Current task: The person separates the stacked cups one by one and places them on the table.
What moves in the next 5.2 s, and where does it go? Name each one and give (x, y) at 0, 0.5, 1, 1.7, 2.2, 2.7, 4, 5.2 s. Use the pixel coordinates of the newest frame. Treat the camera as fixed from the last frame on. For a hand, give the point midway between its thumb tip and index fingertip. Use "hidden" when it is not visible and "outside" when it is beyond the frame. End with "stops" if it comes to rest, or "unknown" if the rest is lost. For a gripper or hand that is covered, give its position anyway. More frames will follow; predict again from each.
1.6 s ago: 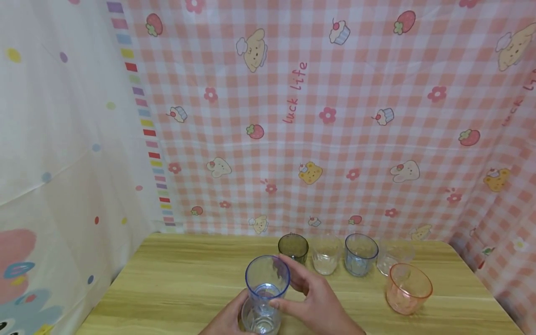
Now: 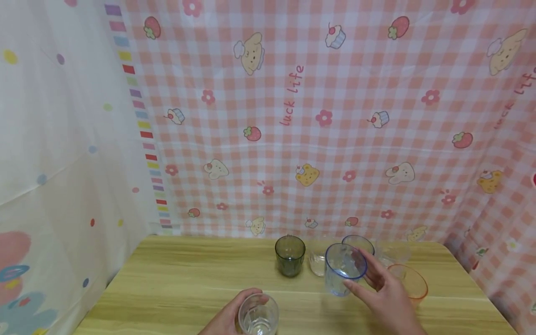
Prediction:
blue-rimmed transparent cup: (344, 269) (361, 274) (363, 277) (361, 285) stops
clear colorless cup: (259, 317) (259, 318) (259, 318) (259, 318) (258, 318) (259, 318) (298, 301) (324, 290)
left hand: (260, 304) (260, 305) (260, 305) (260, 305) (259, 305) (258, 305) (300, 288) (325, 277)
right hand: (345, 257) (361, 261) (364, 266) (361, 273) (364, 276) stops

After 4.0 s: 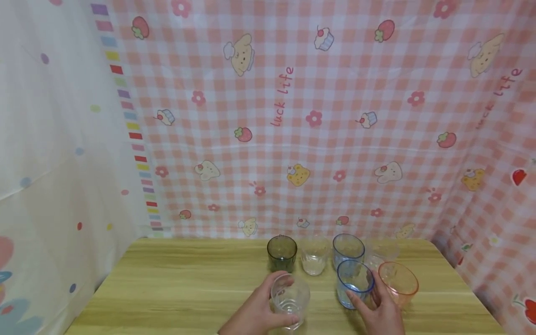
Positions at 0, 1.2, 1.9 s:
clear colorless cup: (290, 301) (316, 288) (316, 286)
left hand: (292, 287) (317, 276) (314, 276)

